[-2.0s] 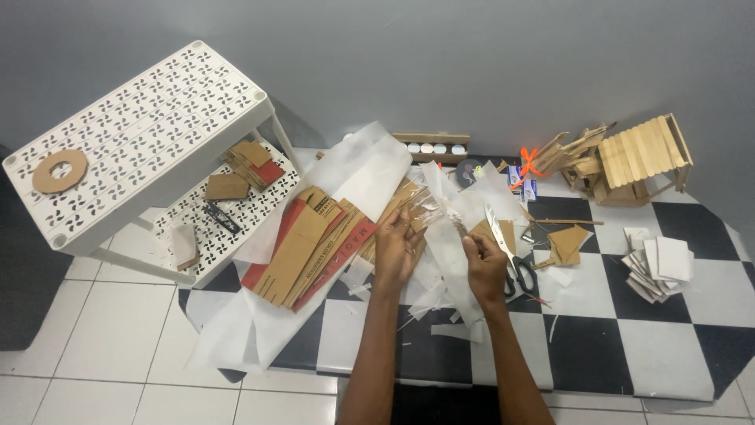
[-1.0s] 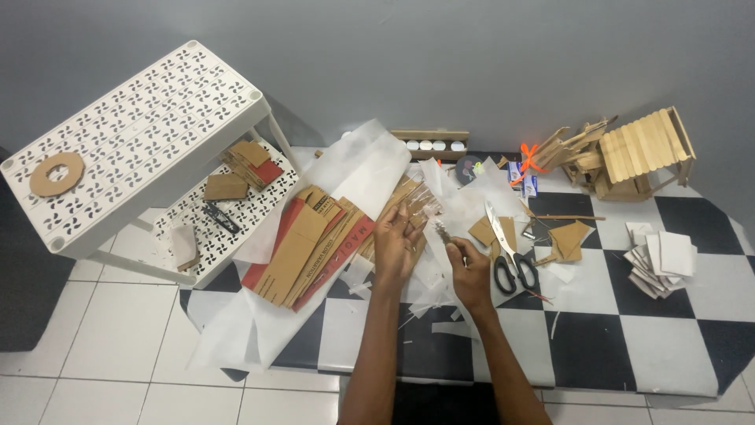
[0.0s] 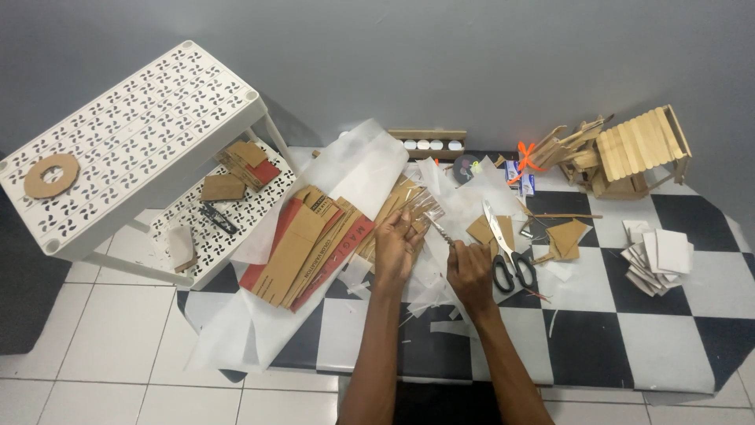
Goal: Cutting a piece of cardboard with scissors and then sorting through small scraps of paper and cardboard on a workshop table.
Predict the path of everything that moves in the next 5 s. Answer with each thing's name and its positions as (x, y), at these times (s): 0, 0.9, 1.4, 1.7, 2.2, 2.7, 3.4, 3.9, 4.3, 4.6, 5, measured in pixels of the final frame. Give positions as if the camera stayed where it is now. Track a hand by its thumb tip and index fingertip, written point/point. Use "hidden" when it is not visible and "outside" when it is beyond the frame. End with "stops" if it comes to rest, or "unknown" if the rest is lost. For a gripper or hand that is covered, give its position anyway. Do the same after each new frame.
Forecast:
small cardboard square with white glue streaks: (423, 209) (441, 238) (447, 258) (447, 253) (460, 229) (436, 234) (438, 236) (439, 238) (443, 245) (443, 243) (457, 219)
slim metal craft knife: (446, 236) (486, 216) (460, 227) (458, 224) (489, 218) (471, 227) (487, 228) (474, 239) (497, 225) (466, 226) (486, 210)
left hand: (407, 208)/(415, 203) (433, 224)/(439, 223) (445, 242)/(450, 238) (441, 229)/(450, 231) (473, 252)/(447, 213) (424, 231)/(434, 213) (419, 224)/(446, 228) (420, 219)/(447, 227) (426, 222)/(447, 227) (418, 220)/(445, 227) (463, 238)/(465, 230)
right hand: (452, 244)/(452, 242) (482, 228)/(478, 226) (458, 240)/(463, 237) (457, 240)/(463, 235) (476, 228)/(488, 232) (465, 242)/(469, 241) (501, 234)/(496, 234) (489, 244)/(489, 248) (503, 232)/(485, 239) (461, 237)/(459, 237) (476, 217)/(473, 221)

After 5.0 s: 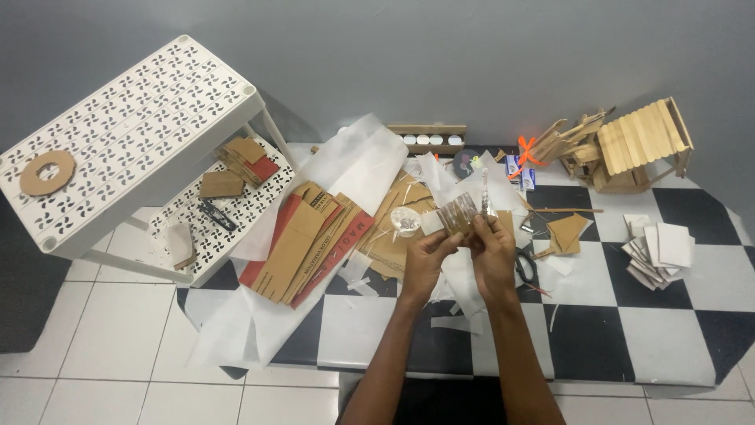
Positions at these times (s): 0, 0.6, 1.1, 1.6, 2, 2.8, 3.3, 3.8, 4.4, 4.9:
small cardboard square with white glue streaks: (458, 215) (439, 206) (430, 206) (432, 210) (430, 208) (434, 211) (432, 210) (431, 207) stops
slim metal craft knife: (486, 205) (470, 233) (473, 235) (452, 236) (465, 235) (452, 237) (451, 239) (446, 238) (443, 241) (466, 232)
left hand: (464, 233)/(465, 226) (440, 225)/(442, 215) (431, 226)/(434, 215) (429, 227)/(437, 221) (427, 226)/(435, 218) (431, 228)/(428, 216) (428, 229)/(427, 216) (425, 228)/(424, 217) (419, 226)/(422, 215) (417, 226)/(419, 213)
right hand: (477, 213)/(473, 217) (474, 241)/(473, 240) (482, 243)/(477, 245) (462, 247)/(458, 246) (472, 249)/(466, 249) (461, 244)/(455, 249) (459, 252)/(451, 253) (453, 248)/(447, 251) (451, 253)/(444, 255) (470, 243)/(469, 245)

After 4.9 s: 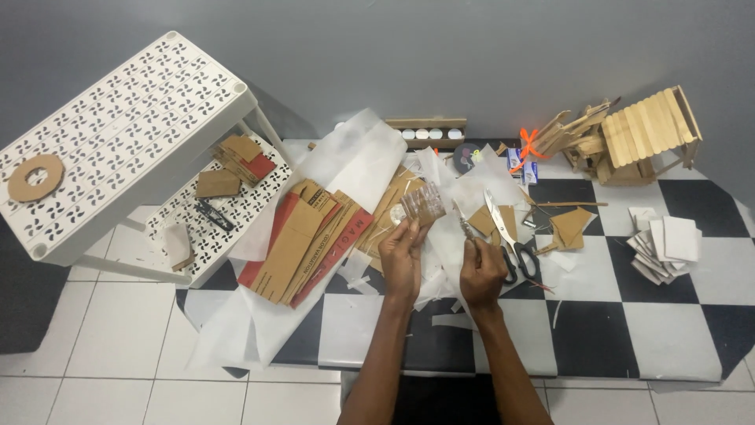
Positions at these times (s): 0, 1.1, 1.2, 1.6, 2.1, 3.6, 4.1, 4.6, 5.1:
small cardboard square with white glue streaks: (423, 204) (425, 204) (425, 204) (419, 201) (422, 204) (422, 199) (426, 190) stops
slim metal craft knife: (466, 228) (439, 238) (442, 238) (475, 229) (448, 231) (437, 235) (463, 215) (466, 215) (449, 220)
left hand: (416, 223)/(418, 209) (417, 225)/(424, 215) (417, 224)/(423, 213) (410, 220)/(415, 207) (416, 223)/(418, 210) (415, 220)/(419, 211) (420, 206)/(423, 196) stops
right hand: (470, 239)/(469, 242) (448, 249)/(440, 253) (451, 248)/(443, 252) (478, 240)/(470, 245) (456, 240)/(452, 245) (444, 243)/(443, 246) (471, 224)/(468, 230) (473, 227)/(463, 231) (455, 226)/(448, 229)

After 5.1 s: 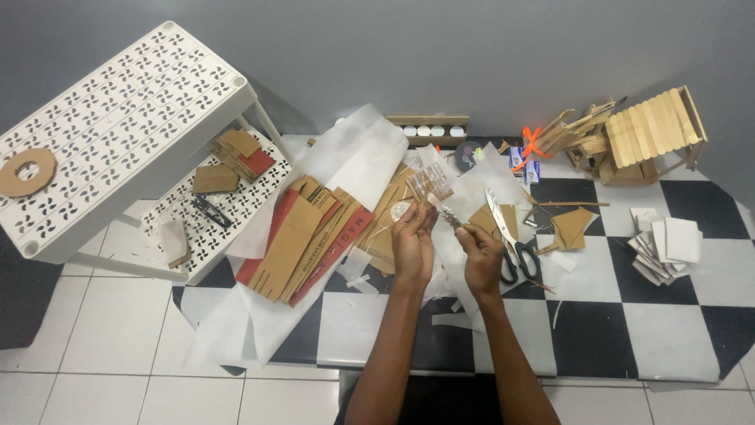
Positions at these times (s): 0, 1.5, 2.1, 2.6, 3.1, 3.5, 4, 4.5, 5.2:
small cardboard square with white glue streaks: (429, 185) (423, 187) (428, 189) (426, 190) (425, 191) (423, 195) (434, 203) (437, 200) (443, 196)
slim metal craft knife: (452, 220) (453, 225) (449, 226) (461, 227) (466, 222) (463, 225) (481, 215) (456, 232) (448, 237)
left hand: (422, 204)/(426, 194) (417, 206)/(421, 193) (418, 208)/(421, 196) (417, 206)/(422, 194) (416, 205)/(420, 192) (418, 210)/(422, 198) (424, 214)/(427, 204) stops
right hand: (457, 226)/(450, 228) (458, 234)/(451, 240) (456, 237)/(448, 242) (465, 237)/(458, 241) (474, 235)/(466, 240) (470, 233)/(461, 239) (487, 225)/(477, 232) (464, 244)/(456, 255) (460, 244)/(452, 258)

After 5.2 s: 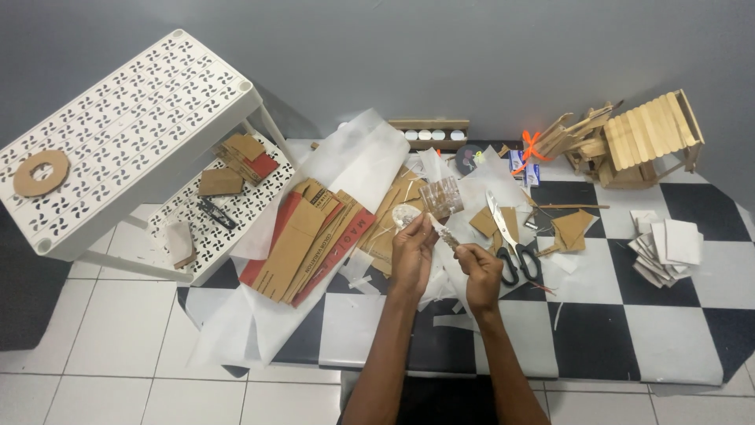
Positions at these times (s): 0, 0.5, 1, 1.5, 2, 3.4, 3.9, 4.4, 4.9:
small cardboard square with white glue streaks: (442, 197) (442, 197) (438, 200) (428, 197) stops
slim metal craft knife: (448, 237) (457, 234) (455, 234) (450, 233) (467, 225) (448, 234) (450, 234) (449, 233) (460, 229)
right hand: (460, 244)/(452, 257) (471, 245)/(462, 254) (467, 245)/(464, 241) (465, 245)/(459, 238) (469, 237)/(474, 231) (456, 245)/(455, 237) (465, 243)/(460, 238) (464, 245)/(458, 240) (469, 239)/(469, 233)

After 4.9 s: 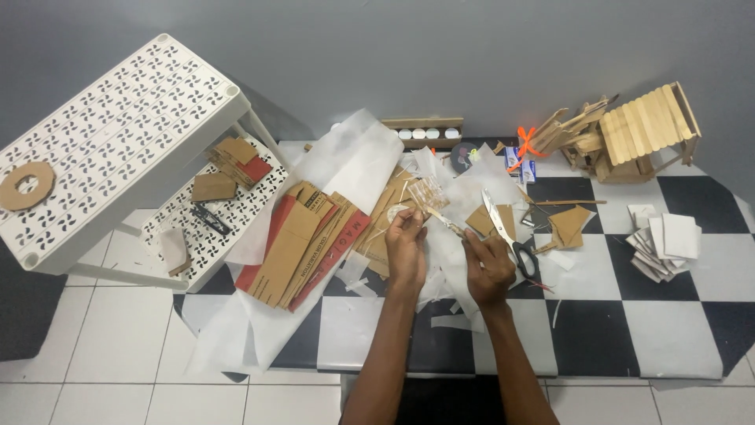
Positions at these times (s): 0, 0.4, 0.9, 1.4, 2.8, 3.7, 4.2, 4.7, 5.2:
small cardboard square with white glue streaks: (427, 196) (421, 196) (418, 198) (409, 195) (374, 197) (404, 199) (450, 177) (404, 166) (354, 147)
slim metal craft knife: (455, 229) (459, 233) (450, 220) (431, 226) (429, 208) (421, 219) stops
left hand: (420, 211)/(421, 209) (410, 211)/(412, 207) (409, 212)/(409, 209) (396, 214)/(396, 211) (360, 212)/(360, 209) (387, 202)/(389, 199) (426, 176)/(451, 171) (372, 163)/(401, 159) (324, 137)/(353, 136)
right hand: (465, 239)/(465, 233) (473, 242)/(471, 236) (463, 236)/(460, 230) (439, 236)/(438, 232) (436, 219)/(438, 219) (401, 233)/(411, 172) (432, 203)/(467, 140) (557, 182)/(547, 193) (511, 233)/(514, 221)

